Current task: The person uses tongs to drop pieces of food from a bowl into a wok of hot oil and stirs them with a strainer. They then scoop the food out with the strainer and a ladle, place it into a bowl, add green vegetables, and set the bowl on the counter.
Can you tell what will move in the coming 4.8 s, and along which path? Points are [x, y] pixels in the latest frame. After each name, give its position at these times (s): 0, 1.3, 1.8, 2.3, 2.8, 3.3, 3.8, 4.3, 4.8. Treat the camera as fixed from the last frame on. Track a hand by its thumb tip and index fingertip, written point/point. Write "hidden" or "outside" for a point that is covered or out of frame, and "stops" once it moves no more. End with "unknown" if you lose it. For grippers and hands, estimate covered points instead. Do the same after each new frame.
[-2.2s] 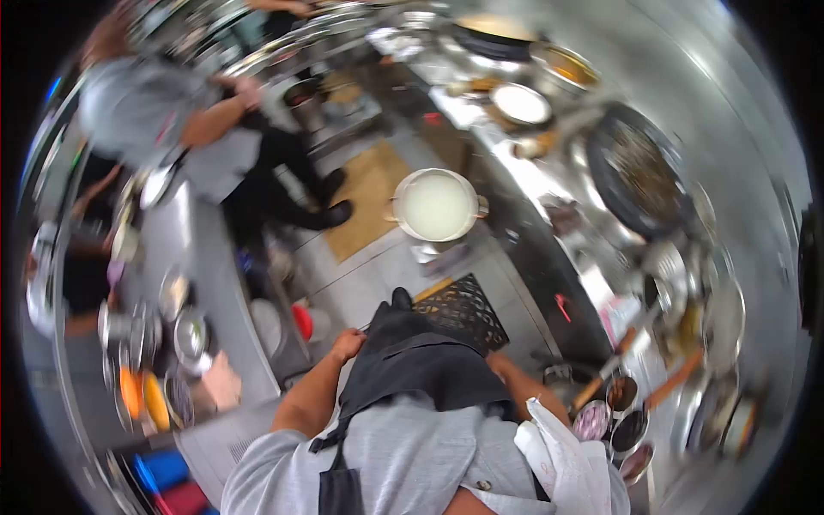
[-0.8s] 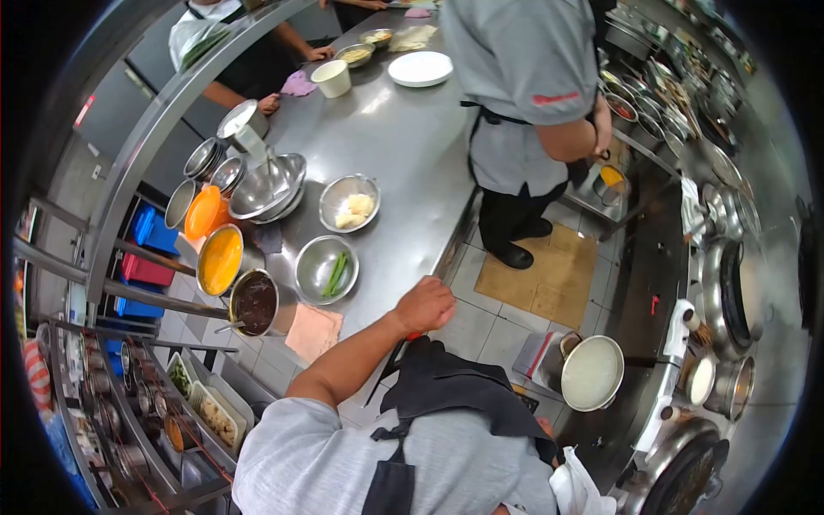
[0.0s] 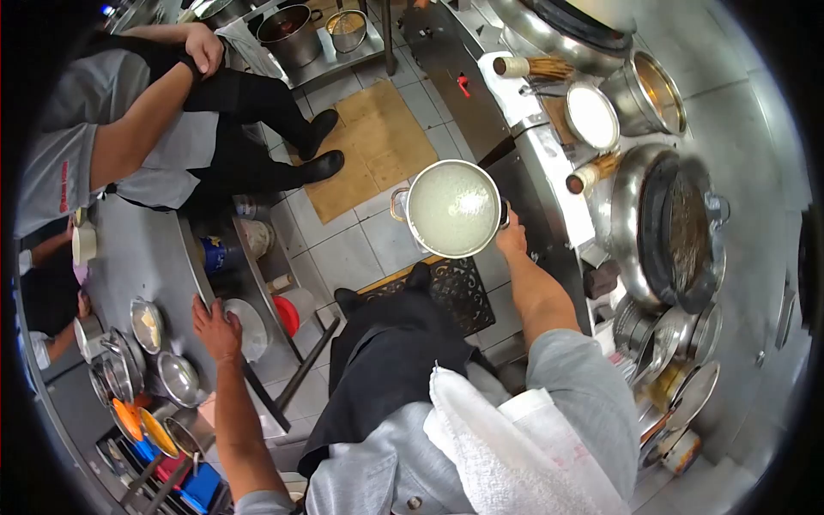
metal tongs: hidden [507, 209] [481, 212] [248, 322] [223, 349] [290, 343] [402, 405] [494, 415] [501, 420]
steel bowl with white flour: [147, 326] [147, 326] [147, 326] [147, 326] [147, 326] [141, 323] [260, 310] [488, 396] [482, 371]
pale yellow food piece: hidden hidden hidden hidden hidden hidden hidden [475, 371] [473, 353]
pale yellow food piece: hidden hidden hidden hidden hidden hidden hidden [465, 383] [459, 354]
left hand: [226, 315]/[216, 300] [227, 316]/[217, 298] [224, 319]/[215, 303] [228, 322]/[216, 312] [157, 325]/[162, 318] [150, 323]/[157, 315] [263, 341]/[265, 325] [447, 404]/[454, 392] [445, 377]/[453, 363]
right hand: [501, 228]/[513, 211] [506, 225]/[510, 220] [494, 220]/[501, 219] [302, 360]/[309, 356] [266, 376]/[247, 368] [310, 392]/[307, 358] [422, 434]/[418, 409] [487, 440]/[487, 425] [483, 451]/[486, 437]

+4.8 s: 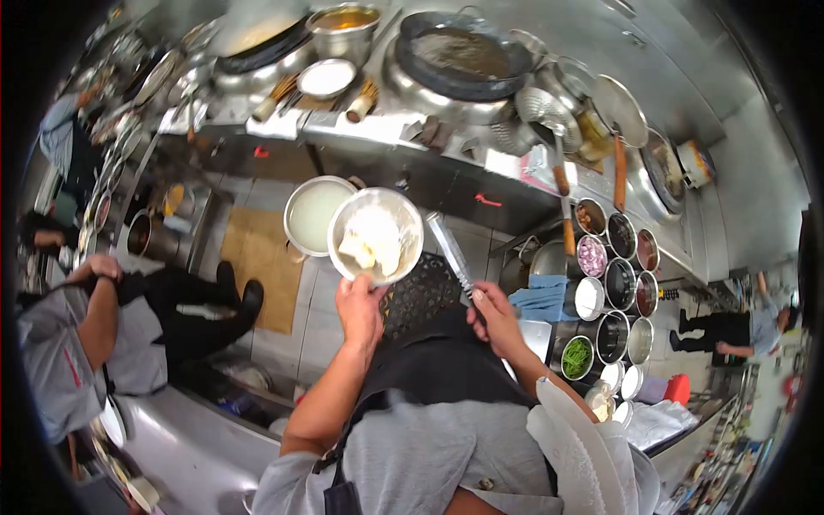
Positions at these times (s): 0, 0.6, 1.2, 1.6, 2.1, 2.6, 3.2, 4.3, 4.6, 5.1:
metal tongs: [455, 260] [427, 224] [507, 62] [489, 24] [393, 181] [415, 169] [439, 124] [390, 120] [393, 111] [478, 75]
steel bowl with white flour: [375, 237] [363, 220] [407, 166] [405, 172] [374, 184] [362, 187] [388, 136] [326, 151] [333, 154] [398, 110]
pale yellow food piece: [385, 250] [377, 236] [461, 61] [476, 38] [448, 35] [448, 35] hidden hidden hidden hidden
pale yellow food piece: [357, 248] [352, 227] [378, 194] [376, 206] [355, 213] [352, 209] [379, 145] [465, 44] stops
left hand: [366, 272]/[365, 261] [353, 258]/[360, 253] [395, 200]/[396, 190] [398, 204]/[397, 196] [366, 215]/[369, 209] [357, 218]/[362, 211] [384, 172]/[389, 170] [334, 189]/[340, 189] [340, 192]/[345, 190] [391, 144]/[397, 140]
right hand: [476, 295]/[470, 288] [478, 251]/[469, 209] [548, 85]/[545, 67] [499, 43]/[508, 39] [423, 214]/[419, 199] [460, 199]/[458, 162] [490, 134]/[482, 107] [442, 124]/[428, 95] [446, 116]/[434, 90] [508, 86]/[502, 64]

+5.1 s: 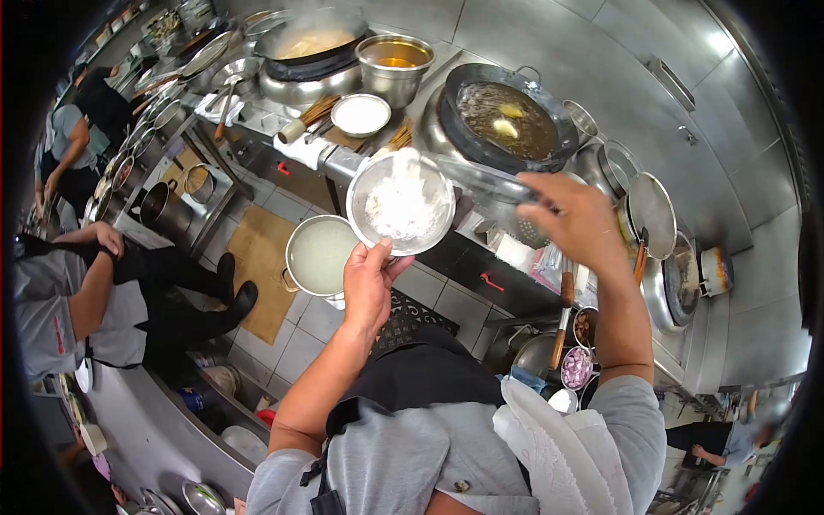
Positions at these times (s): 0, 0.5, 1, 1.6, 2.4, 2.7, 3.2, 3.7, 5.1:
metal tongs: [496, 188] [573, 111] [501, 89] [450, 168] [546, 106] [463, 163] [454, 188] [544, 135] [541, 105]
steel bowl with white flour: [400, 203] [509, 167] [345, 204] [384, 192] [442, 199] [357, 198] [368, 185] [450, 184] [430, 171]
left hand: [385, 238]/[393, 234] [445, 217]/[450, 210] [356, 240]/[362, 231] [391, 225]/[397, 228] [395, 244]/[400, 235] [369, 229]/[376, 224] [382, 217]/[388, 214] [408, 230]/[410, 221] [398, 224]/[402, 216]
right hand: [526, 211]/[529, 179] [595, 130]/[599, 118] [526, 113]/[532, 92] [503, 201]/[504, 167] [555, 126]/[568, 120] [500, 189]/[497, 148] [509, 207]/[507, 172] [557, 149]/[566, 140] [545, 119]/[556, 109]

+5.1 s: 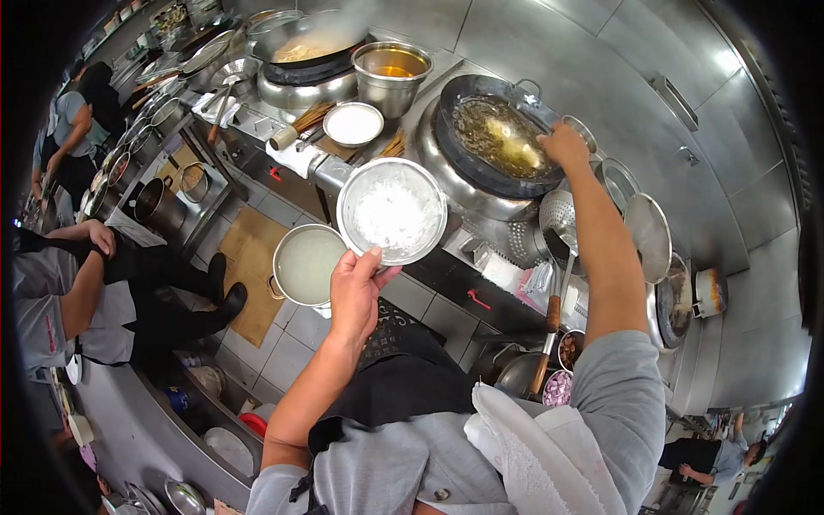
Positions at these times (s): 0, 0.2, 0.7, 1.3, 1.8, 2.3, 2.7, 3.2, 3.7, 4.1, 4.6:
metal tongs: [537, 122] [496, 88] [351, 232] [522, 123] [370, 223] [238, 374] [265, 334] [365, 278] hidden hidden hidden
steel bowl with white flour: [391, 211] [313, 222] [241, 237] [337, 226] [223, 320] [117, 419] [100, 454] [100, 454] [100, 454] hidden hidden
left hand: [375, 247]/[381, 239] [337, 249]/[344, 240] [307, 246]/[312, 238] [342, 255]/[347, 247] [274, 330]/[275, 321] [160, 410]/[161, 407] [174, 410]/[171, 407] [293, 389]/[292, 380] [308, 394]/[305, 385] [292, 384]/[293, 373] [310, 409]/[315, 400]
right hand: [540, 138]/[552, 128] [517, 114]/[529, 95] [410, 245]/[399, 212] [542, 137]/[547, 125] [391, 268]/[401, 240] [267, 397]/[262, 373] [288, 359]/[292, 345] [368, 298]/[378, 291] [350, 257]/[363, 247] [411, 383]/[416, 382] [406, 421]/[410, 417]

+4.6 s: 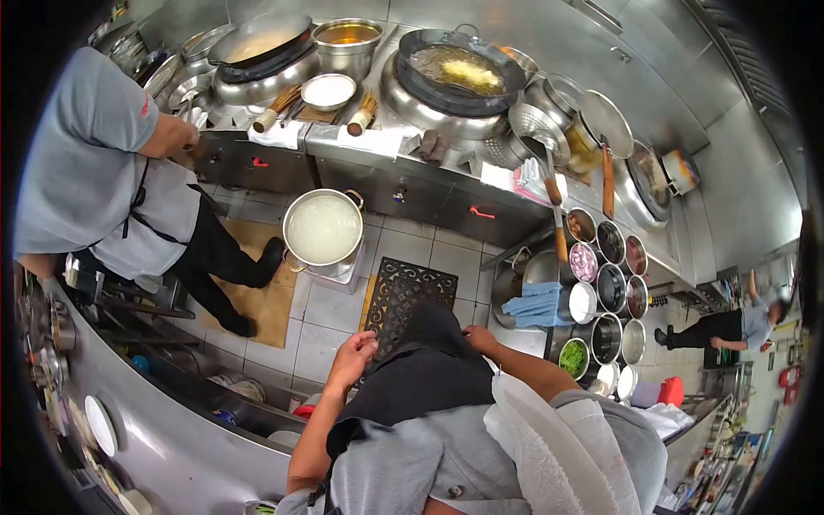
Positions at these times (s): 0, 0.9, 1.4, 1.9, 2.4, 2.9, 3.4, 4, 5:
mesh strainer with wooden handle: [606, 134] [606, 134] [606, 134] [595, 112] [429, 35] [423, 28] [461, 54] [451, 39] [440, 41]
left hand: [374, 343]/[374, 336] [291, 393]/[282, 385] [331, 386]/[336, 388] [410, 241]/[410, 243] [496, 130]/[484, 119] [414, 82]/[412, 73] [471, 89]/[470, 93] [456, 95]/[452, 87] [448, 102]/[443, 91]
right hand: [460, 339]/[462, 336] [452, 340]/[452, 336] [617, 198]/[632, 198] [591, 162]/[592, 164] [514, 214]/[511, 203] [462, 393]/[470, 391] [500, 354]/[499, 355] [483, 370]/[486, 369] [482, 360]/[483, 360]

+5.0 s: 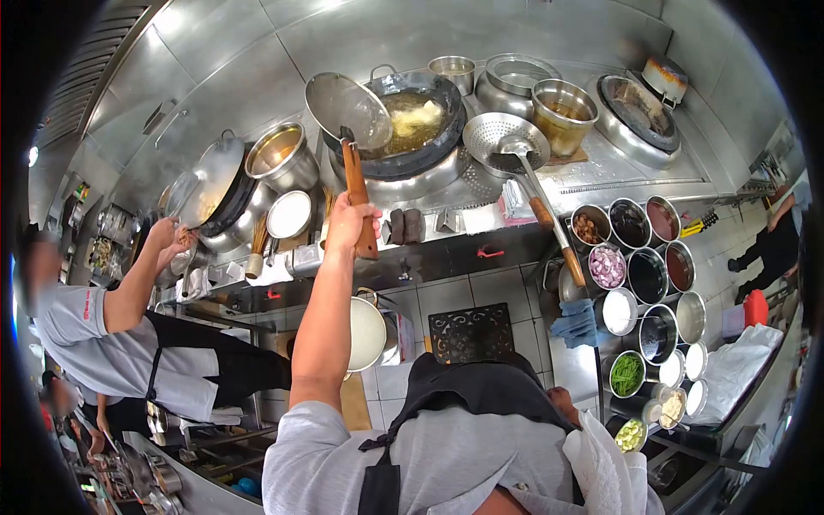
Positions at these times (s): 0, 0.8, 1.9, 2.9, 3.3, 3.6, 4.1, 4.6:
mesh strainer with wooden handle: [348, 120] [356, 102] [363, 120] [528, 46] [595, 93] [530, 40] [467, 48] [326, 102]
left hand: [373, 206]/[365, 194] [367, 165]/[363, 157] [358, 218]/[353, 201] [530, 121]/[523, 114] [597, 135]/[595, 137] [545, 106]/[539, 102] [466, 130]/[461, 126] [341, 181]/[337, 171]
right hand: [540, 399]/[541, 398] [542, 406]/[542, 405] [540, 398]/[541, 394] [573, 408]/[573, 408] [573, 424]/[569, 428] [566, 428]/[561, 433] [562, 408]/[563, 409] [541, 381]/[541, 381]

